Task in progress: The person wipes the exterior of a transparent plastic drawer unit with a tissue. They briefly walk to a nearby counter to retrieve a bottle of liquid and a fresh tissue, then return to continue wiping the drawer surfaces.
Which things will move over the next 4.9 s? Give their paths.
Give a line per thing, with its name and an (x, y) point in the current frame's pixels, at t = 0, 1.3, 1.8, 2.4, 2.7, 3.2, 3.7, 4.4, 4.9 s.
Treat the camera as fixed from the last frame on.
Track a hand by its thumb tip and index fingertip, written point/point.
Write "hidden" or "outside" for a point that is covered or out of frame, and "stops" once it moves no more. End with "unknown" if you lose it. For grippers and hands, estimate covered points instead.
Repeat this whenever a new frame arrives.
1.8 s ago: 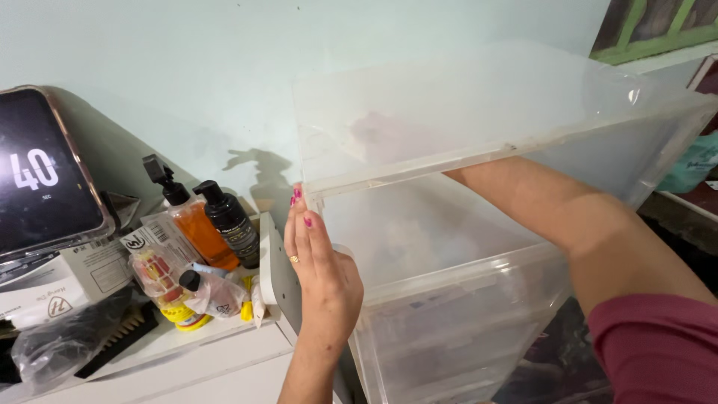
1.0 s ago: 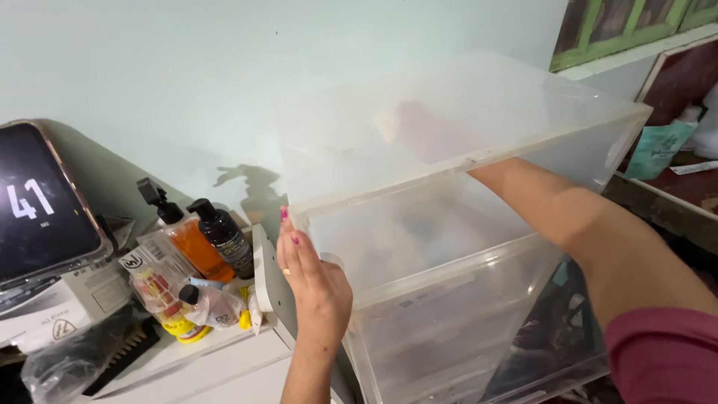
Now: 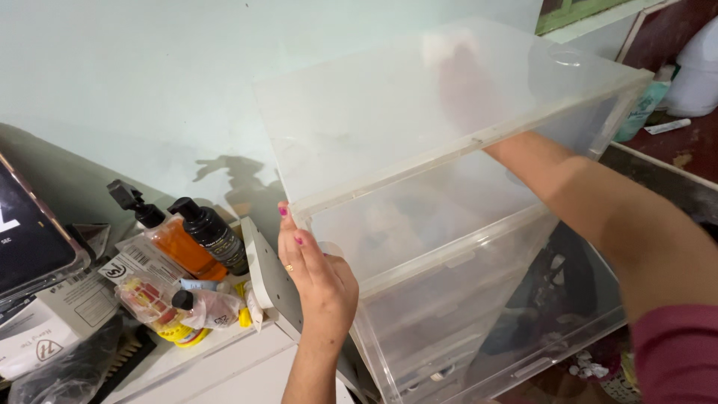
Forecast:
small crumpled white tissue: hidden (383, 80) (374, 86) (363, 93) (357, 97) (359, 217) (297, 183) (437, 157) (449, 120)
left hand: (313, 254)/(296, 227) (309, 257)/(294, 229) (310, 253)/(295, 228) (309, 253)/(295, 229) (313, 255)/(295, 228) (315, 260)/(298, 233) (316, 260)/(298, 232) (315, 257)/(305, 236) (425, 268)/(419, 236)

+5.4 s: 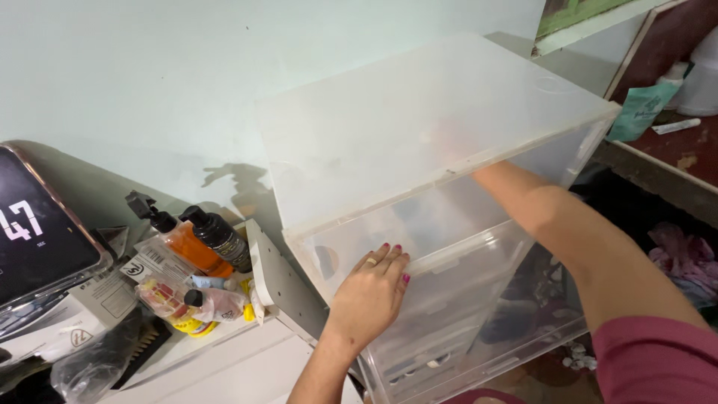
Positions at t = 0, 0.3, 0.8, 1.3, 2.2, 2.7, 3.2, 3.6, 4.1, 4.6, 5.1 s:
small crumpled white tissue: (433, 135) (405, 140) (388, 149) (387, 159) (443, 124) (355, 169) (308, 199) (371, 252) (500, 320) (378, 335) (463, 337)
left hand: (403, 276)/(402, 255) (399, 278)/(400, 256) (398, 280)/(399, 259) (398, 281)/(399, 262) (398, 283)/(398, 263) (399, 283)/(399, 265) (399, 284)/(404, 263) (373, 301)/(390, 284) (355, 383)/(326, 336) (366, 371)/(340, 333) (368, 373)/(340, 332)
right hand: (430, 127)/(428, 119) (413, 133)/(411, 123) (415, 129)/(413, 118) (421, 137)/(417, 124) (427, 128)/(425, 121) (355, 169)/(351, 165) (307, 205)/(303, 199) (370, 261)/(368, 262) (509, 334)/(484, 319) (399, 354)/(385, 326) (474, 357)/(469, 336)

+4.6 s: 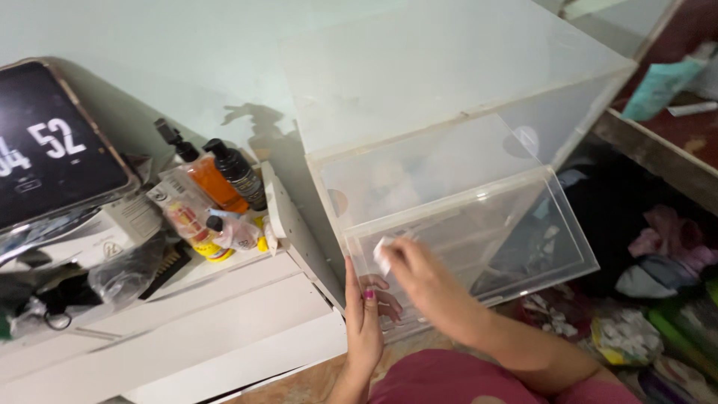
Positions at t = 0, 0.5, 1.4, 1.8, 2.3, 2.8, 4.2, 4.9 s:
small crumpled white tissue: (385, 254) (459, 268) (390, 403) (460, 340) (572, 373) (621, 329) hidden hidden
left hand: (370, 290)/(348, 259) (372, 291)/(349, 257) outside/(333, 396) (401, 343)/(397, 331) (512, 312)/(507, 301) (519, 311)/(513, 304) outside unknown
right hand: (402, 270)/(391, 247) (467, 285)/(464, 267) (405, 394)/outside (454, 330)/(448, 327) (565, 361)/(558, 361) (616, 331)/(614, 330) outside unknown

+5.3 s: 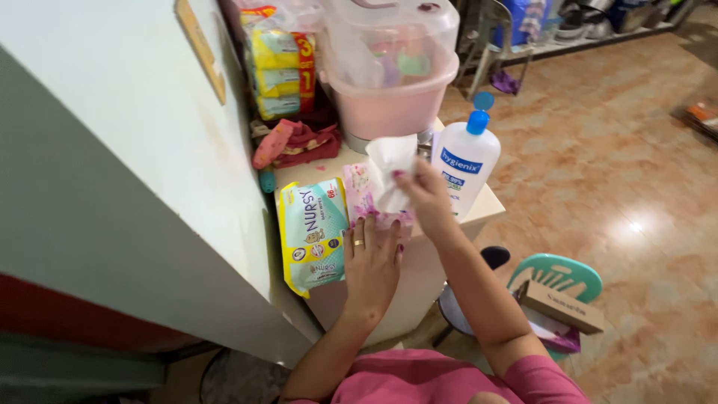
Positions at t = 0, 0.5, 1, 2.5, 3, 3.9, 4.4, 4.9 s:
large white tissue sheet: (392, 168) (469, 249) (456, 258) (417, 270) (423, 282) (418, 280) (405, 291) (409, 295)
white Hygienix bottle with blue cap: (463, 166) (463, 166) (463, 166) (452, 212) (481, 207) (461, 186) (469, 213) (464, 170)
left hand: (398, 247)/(393, 218) (405, 244)/(369, 191) (411, 253)/(397, 217) (382, 260)/(393, 241) (381, 257)/(401, 243) (394, 270)/(395, 249) (372, 266)/(387, 251) (396, 279)/(396, 258)
right hand: (398, 177)/(397, 173) (501, 192)/(474, 172) (502, 263)/(476, 205) (447, 221)/(466, 190) (463, 228)/(458, 229) (453, 210)/(475, 175) (452, 231)/(442, 232) (453, 204)/(480, 167)

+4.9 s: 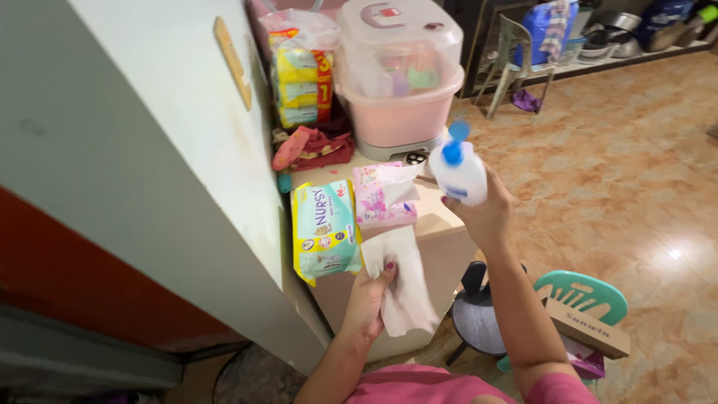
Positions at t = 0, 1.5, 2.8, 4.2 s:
large white tissue sheet: (401, 281) outside outside hidden
left hand: (391, 267)/(392, 250) outside outside outside
right hand: (444, 199)/(468, 164) outside outside unknown

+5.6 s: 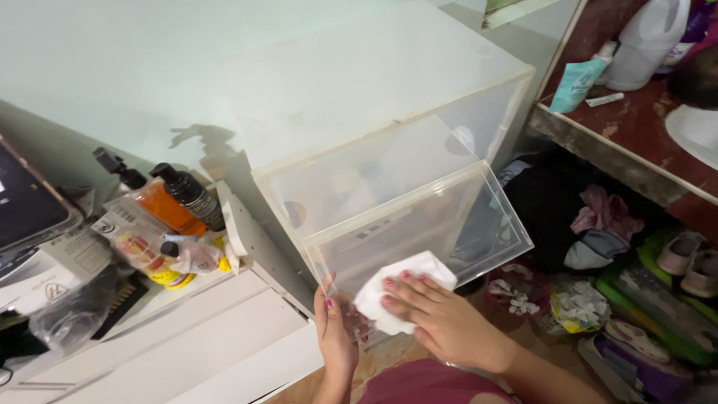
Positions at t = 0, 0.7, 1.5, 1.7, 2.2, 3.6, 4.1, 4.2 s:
large white tissue sheet: (402, 290) (487, 181) (441, 287) (400, 315) (446, 287) (390, 322) (363, 337) (359, 338)
left hand: (330, 298)/(330, 276) (331, 298)/(331, 274) (330, 298)/(332, 273) (331, 299)/(332, 275) (328, 298)/(331, 274) (300, 319)/(332, 279) (287, 333)/(332, 279) (289, 334)/(334, 279)
right hand: (413, 323)/(385, 292) (471, 206)/(470, 174) (446, 310)/(430, 290) (415, 343)/(392, 315) (447, 306)/(440, 291) (389, 347)/(380, 328) (363, 367)/(348, 342) (361, 361)/(347, 335)

